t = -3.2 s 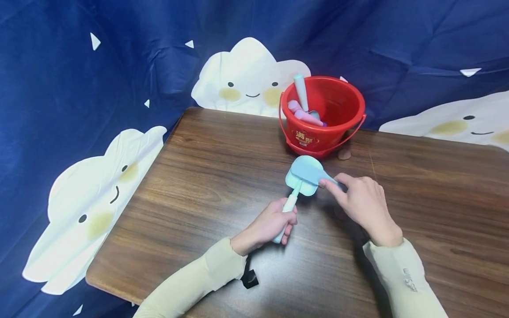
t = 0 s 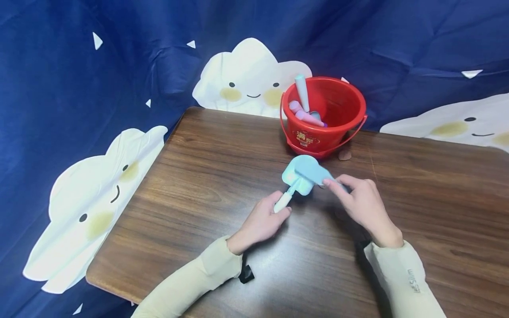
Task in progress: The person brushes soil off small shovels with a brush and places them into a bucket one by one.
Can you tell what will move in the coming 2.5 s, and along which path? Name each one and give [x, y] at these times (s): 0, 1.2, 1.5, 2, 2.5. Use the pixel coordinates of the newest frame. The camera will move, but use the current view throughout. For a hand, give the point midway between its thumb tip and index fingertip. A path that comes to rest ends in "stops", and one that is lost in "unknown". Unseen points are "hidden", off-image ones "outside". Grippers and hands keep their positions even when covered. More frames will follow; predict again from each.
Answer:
light blue toy shovel with white handle: [292, 189] [294, 197] [295, 192] [293, 192] [293, 130]
blue brush: [323, 177] [332, 174] [323, 185] [349, 172] [398, 195]
left hand: [291, 210] [291, 217] [296, 215] [292, 212] [288, 144]
right hand: [332, 185] [341, 184] [338, 195] [361, 184] [410, 206]

